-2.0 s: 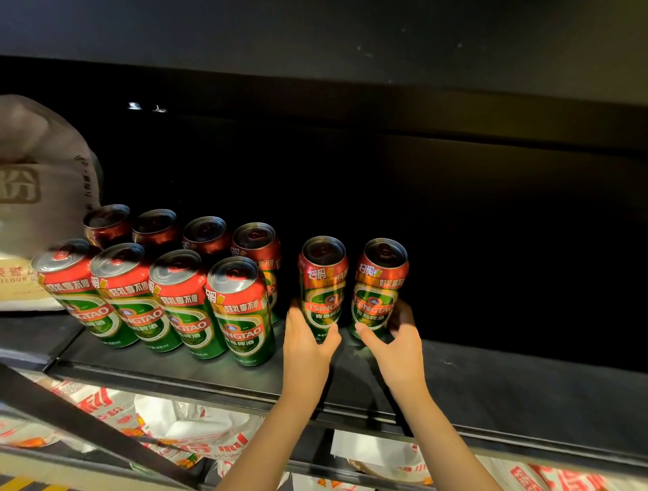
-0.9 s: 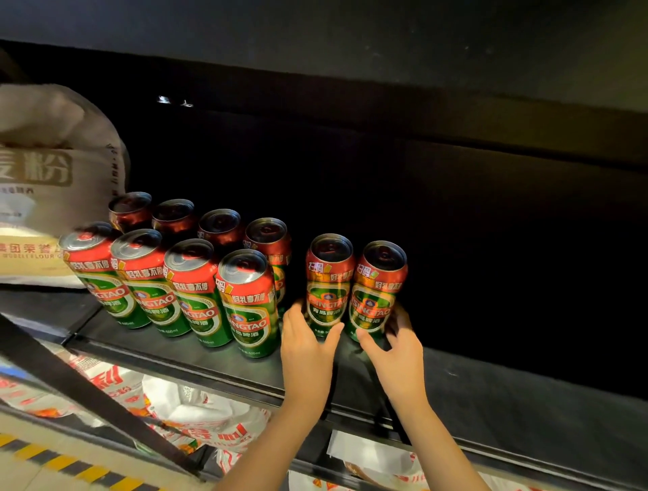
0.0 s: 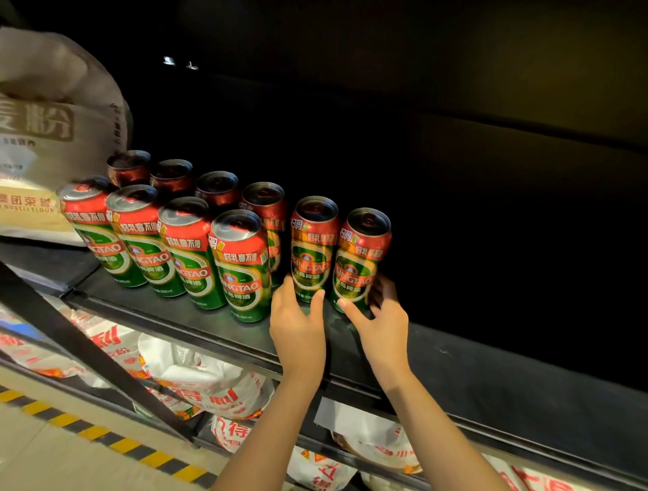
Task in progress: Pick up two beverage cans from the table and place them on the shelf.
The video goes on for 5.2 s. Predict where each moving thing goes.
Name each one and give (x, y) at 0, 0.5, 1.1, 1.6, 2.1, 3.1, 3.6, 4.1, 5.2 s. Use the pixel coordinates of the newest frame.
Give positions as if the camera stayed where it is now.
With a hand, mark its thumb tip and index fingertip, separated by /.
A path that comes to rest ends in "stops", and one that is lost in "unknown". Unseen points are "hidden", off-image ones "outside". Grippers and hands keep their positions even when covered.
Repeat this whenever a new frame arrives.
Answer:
left hand: (319, 289)/(289, 273) (314, 295)/(284, 274) (330, 367)/(333, 341) outside unknown
right hand: (339, 297)/(362, 283) (339, 299)/(360, 285) (402, 400)/(409, 371) outside unknown

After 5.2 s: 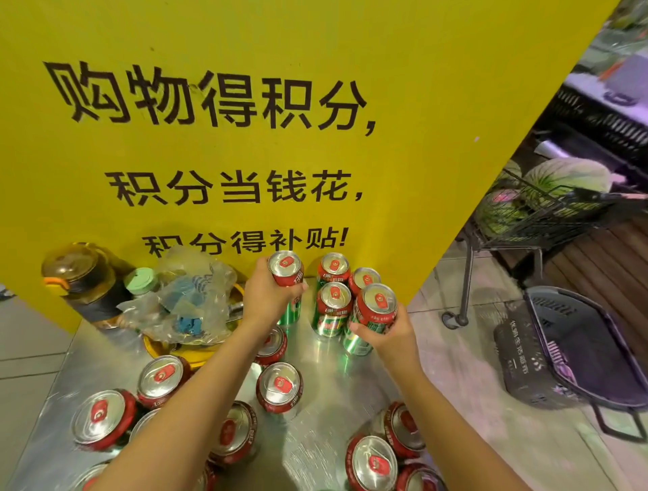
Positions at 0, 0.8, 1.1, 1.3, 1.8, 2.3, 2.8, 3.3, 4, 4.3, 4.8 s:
tall red and green Tsingtao beer can: (288, 283) (258, 329) hidden hidden hidden hidden hidden hidden hidden hidden hidden
tall red and green Tsingtao beer can: (370, 317) (453, 332) outside hidden hidden hidden hidden hidden hidden hidden hidden
left hand: (309, 287)/(280, 261) (307, 314)/(209, 253) unknown
right hand: (349, 330)/(375, 299) (427, 348)/(453, 280) outside/(337, 413) unknown

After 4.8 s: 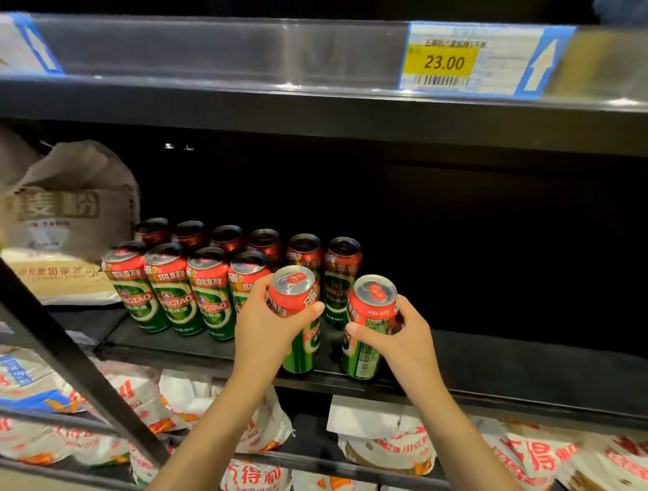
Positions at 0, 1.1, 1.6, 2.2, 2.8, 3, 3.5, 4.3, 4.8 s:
tall red and green Tsingtao beer can: (297, 318) (293, 309) (296, 311) (296, 312) (297, 312) (298, 311) (299, 310) (299, 309) (299, 303)
tall red and green Tsingtao beer can: (369, 326) (352, 313) (355, 314) (352, 316) (352, 316) (352, 315) (351, 314) (350, 312) (343, 306)
left hand: (322, 305)/(289, 271) (317, 302)/(292, 270) (316, 335)/(278, 314) (309, 341)/(280, 310) (310, 344)/(282, 317) (305, 347)/(281, 318) (309, 348)/(281, 323) (308, 348)/(281, 325) (308, 339)/(280, 318)
right hand: (346, 328)/(370, 293) (332, 320)/(360, 287) (323, 338)/(360, 312) (330, 344)/(352, 309) (331, 350)/(359, 319) (335, 349)/(355, 315) (330, 349)/(356, 318) (330, 350)/(352, 317) (322, 345)/(346, 316)

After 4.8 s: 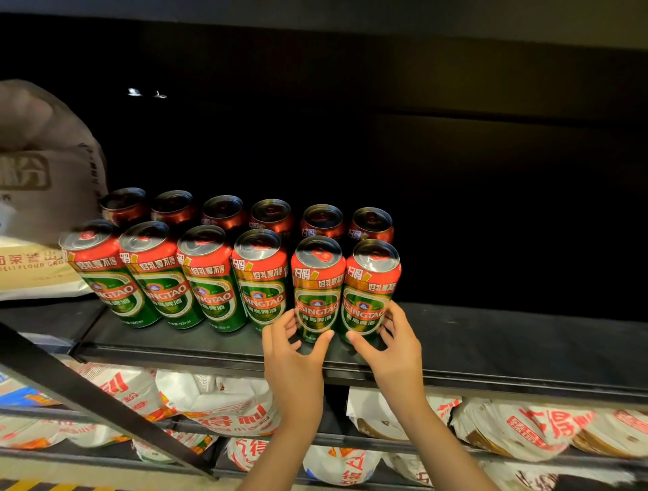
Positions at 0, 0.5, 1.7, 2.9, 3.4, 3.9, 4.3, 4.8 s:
left hand: (331, 330)/(297, 306) (319, 348)/(296, 312) unknown

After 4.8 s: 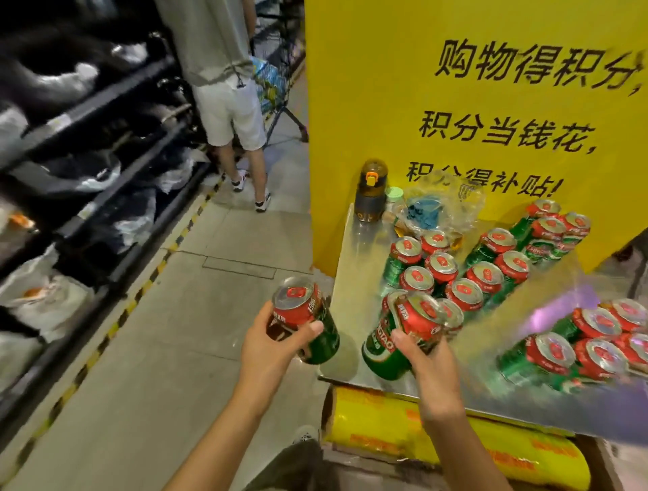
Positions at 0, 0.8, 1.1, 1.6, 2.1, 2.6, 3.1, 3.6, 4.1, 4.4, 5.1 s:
short red and green Tsingtao beer can: (306, 320) outside outside outside outside outside outside outside outside outside outside
short red and green Tsingtao beer can: (403, 335) (26, 389) outside outside outside outside outside outside outside outside outside
left hand: (320, 328)/(296, 293) outside outside outside outside outside outside outside outside outside outside
right hand: (388, 336)/(401, 313) outside/(17, 370) outside outside outside outside outside outside outside outside outside

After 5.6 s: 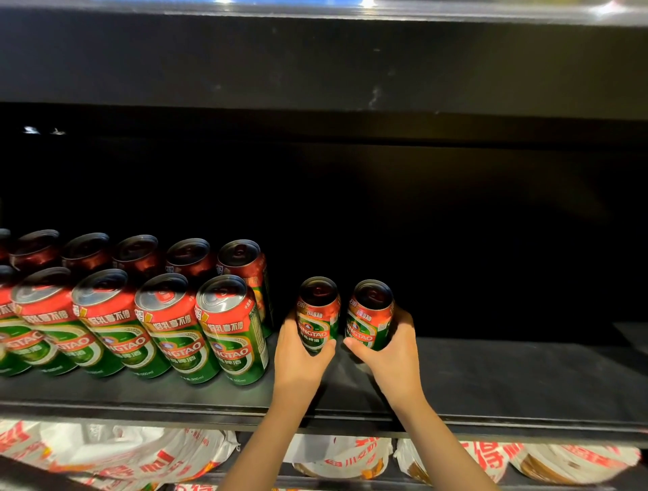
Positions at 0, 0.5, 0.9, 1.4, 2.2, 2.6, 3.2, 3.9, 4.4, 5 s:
short red and green Tsingtao beer can: (318, 315) (317, 314) (316, 312) (308, 310) (295, 299) (292, 300) (292, 299) (292, 308) (292, 308) hidden
short red and green Tsingtao beer can: (369, 318) (363, 316) (361, 314) (353, 311) (342, 309) (340, 308) (340, 302) (339, 306) (339, 306) hidden
left hand: (334, 341)/(308, 317) (337, 337)/(299, 318) (330, 340)/(308, 320) (319, 340)/(290, 323) (302, 337)/(273, 322) (301, 336)/(271, 322) (302, 335)/(271, 322) (316, 366)/(307, 345) outside unknown
right hand: (343, 343)/(378, 309) (347, 343)/(366, 313) (347, 343)/(369, 311) (344, 344)/(358, 314) (336, 345)/(351, 309) (334, 344)/(351, 310) (336, 335)/(348, 316) (385, 371)/(378, 349) outside unknown

